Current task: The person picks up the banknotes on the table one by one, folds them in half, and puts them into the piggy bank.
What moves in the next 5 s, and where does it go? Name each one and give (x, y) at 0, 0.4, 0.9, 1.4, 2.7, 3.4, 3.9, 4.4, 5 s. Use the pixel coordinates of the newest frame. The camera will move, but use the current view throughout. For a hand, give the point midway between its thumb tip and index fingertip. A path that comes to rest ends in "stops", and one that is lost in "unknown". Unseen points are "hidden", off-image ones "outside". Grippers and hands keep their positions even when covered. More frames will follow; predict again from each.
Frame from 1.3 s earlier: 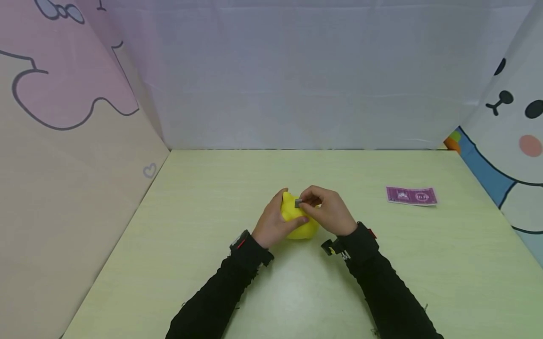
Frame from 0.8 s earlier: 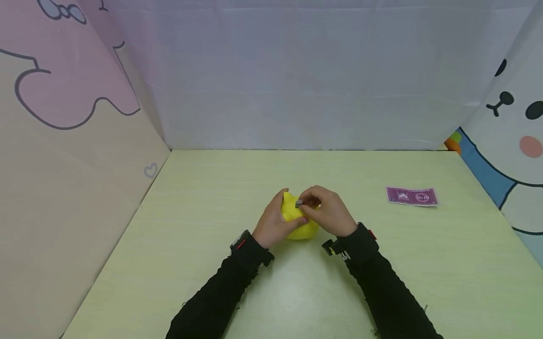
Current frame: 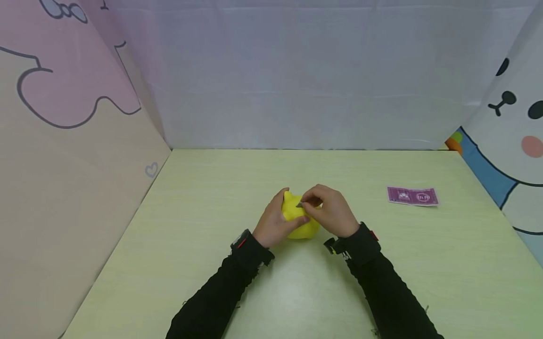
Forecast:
right hand: (301, 205) (301, 207) (300, 207) (301, 208) (300, 210) (306, 197) (357, 169) (408, 167) (429, 182)

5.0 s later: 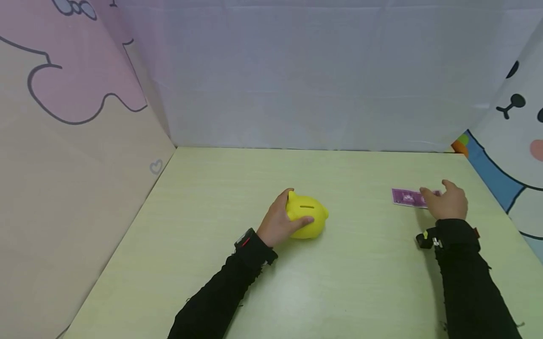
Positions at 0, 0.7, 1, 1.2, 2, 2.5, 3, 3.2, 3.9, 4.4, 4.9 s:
purple banknote: (413, 198) (416, 199) (414, 198) (413, 199) (405, 192) (389, 184) (370, 176) (359, 175) (318, 175) stops
left hand: (302, 203) (301, 203) (301, 203) (302, 203) (302, 202) (302, 203) (302, 203) (302, 203) (302, 203) (300, 201) (293, 189)
right hand: (435, 184) (441, 197) (438, 201) (437, 201) (429, 192) (411, 181) (391, 174) (380, 173) (338, 174) (333, 176) (333, 177)

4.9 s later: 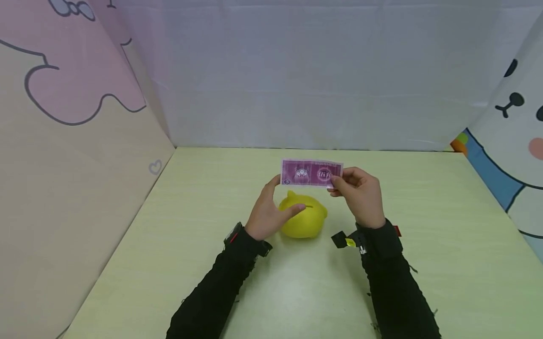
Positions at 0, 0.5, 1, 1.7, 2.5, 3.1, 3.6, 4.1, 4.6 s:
left hand: (292, 189) (286, 175) (285, 177) (283, 175) (288, 177) (298, 184) stops
right hand: (332, 176) (332, 178) (328, 179) (330, 178) (324, 182) (320, 183) (320, 181) (326, 177) (317, 180)

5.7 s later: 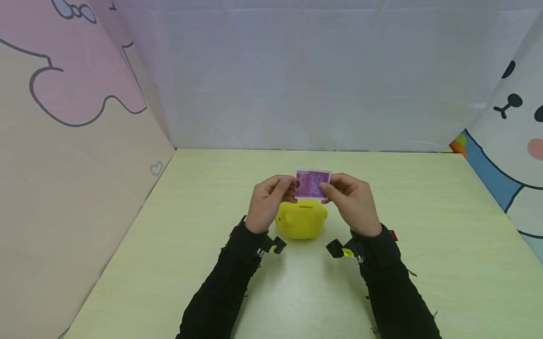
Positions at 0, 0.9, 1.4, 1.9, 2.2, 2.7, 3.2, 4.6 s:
left hand: (293, 182) (303, 187) (306, 190) (306, 190) (305, 191) (304, 190) stops

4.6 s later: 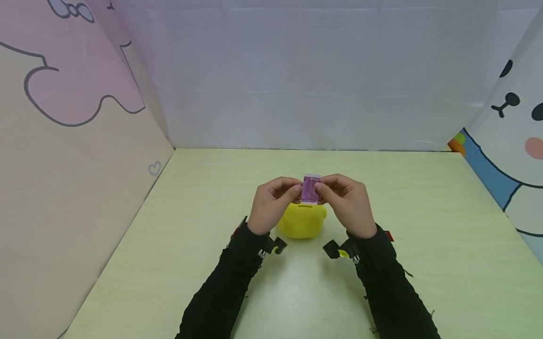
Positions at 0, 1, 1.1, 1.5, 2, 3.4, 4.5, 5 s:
left hand: (301, 187) (307, 190) (307, 191) (308, 192) (308, 192) (307, 193) (309, 197) (311, 198)

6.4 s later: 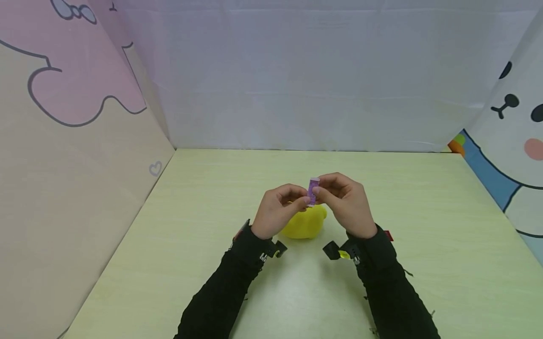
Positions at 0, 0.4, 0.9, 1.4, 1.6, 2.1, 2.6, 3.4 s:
purple banknote: (313, 191) (315, 188) (315, 188) (313, 190) (311, 192) (308, 195) (306, 198) (305, 202)
left hand: (309, 198) (304, 193) (299, 195) (295, 198) (297, 201) (299, 205) stops
right hand: (313, 187) (316, 184) (316, 185) (313, 186) (312, 188) (308, 192) (305, 195) (303, 203)

